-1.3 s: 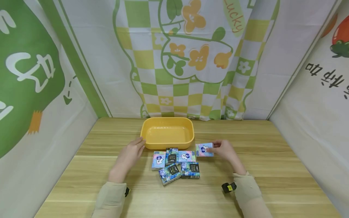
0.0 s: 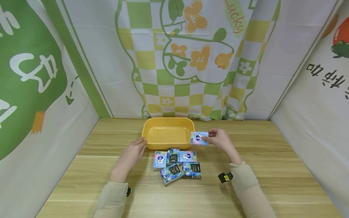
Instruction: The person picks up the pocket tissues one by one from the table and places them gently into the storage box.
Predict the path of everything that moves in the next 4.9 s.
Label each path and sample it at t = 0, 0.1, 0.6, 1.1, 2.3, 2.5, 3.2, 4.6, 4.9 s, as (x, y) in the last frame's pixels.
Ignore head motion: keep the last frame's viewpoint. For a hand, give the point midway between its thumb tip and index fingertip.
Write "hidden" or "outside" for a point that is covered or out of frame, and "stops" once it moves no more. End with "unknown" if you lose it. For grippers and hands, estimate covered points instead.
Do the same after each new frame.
light blue and pink pocket tissue pack: (200, 138) (198, 138) (191, 134) (184, 132) (170, 127) (168, 127) (162, 127) (156, 130) (156, 130)
right hand: (199, 134) (198, 134) (191, 131) (183, 128) (169, 124) (167, 123) (161, 124) (156, 129) (155, 129)

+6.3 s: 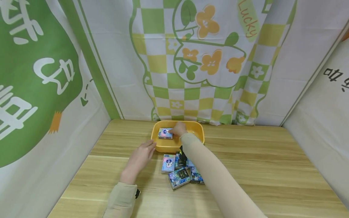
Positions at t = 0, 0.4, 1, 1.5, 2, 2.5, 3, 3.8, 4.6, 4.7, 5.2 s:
right hand: (167, 131) (167, 131) (168, 131) (172, 129) (175, 129) (177, 131) (181, 135) (189, 142) (195, 150) (195, 151) (196, 154)

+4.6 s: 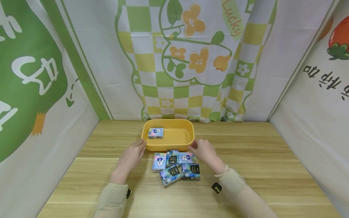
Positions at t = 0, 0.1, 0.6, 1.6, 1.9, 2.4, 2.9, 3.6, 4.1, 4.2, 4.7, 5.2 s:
right hand: (185, 147) (185, 148) (187, 152) (185, 156) (184, 157) (184, 158) (185, 159) (186, 159) (185, 157) (185, 157) (184, 155) (182, 149)

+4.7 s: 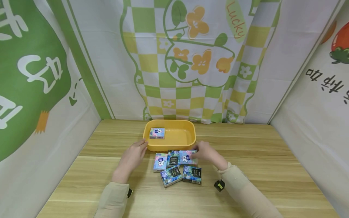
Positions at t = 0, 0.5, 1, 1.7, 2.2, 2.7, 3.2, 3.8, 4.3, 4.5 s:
light blue and pink pocket tissue pack: (188, 157) (186, 153) (184, 145) (182, 138) (181, 135) (179, 134) (178, 133) (177, 133) stops
right hand: (185, 155) (183, 150) (181, 141) (179, 135) (178, 133) (176, 132) (176, 132) (174, 132) stops

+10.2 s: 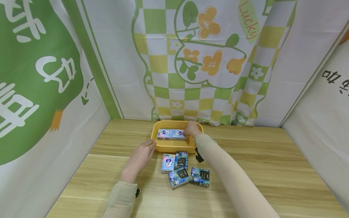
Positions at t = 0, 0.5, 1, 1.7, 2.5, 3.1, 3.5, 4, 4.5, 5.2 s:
right hand: (180, 133) (181, 130) (181, 129) (176, 131) (169, 138) (166, 147) (166, 150) (164, 153) (164, 159) (164, 161)

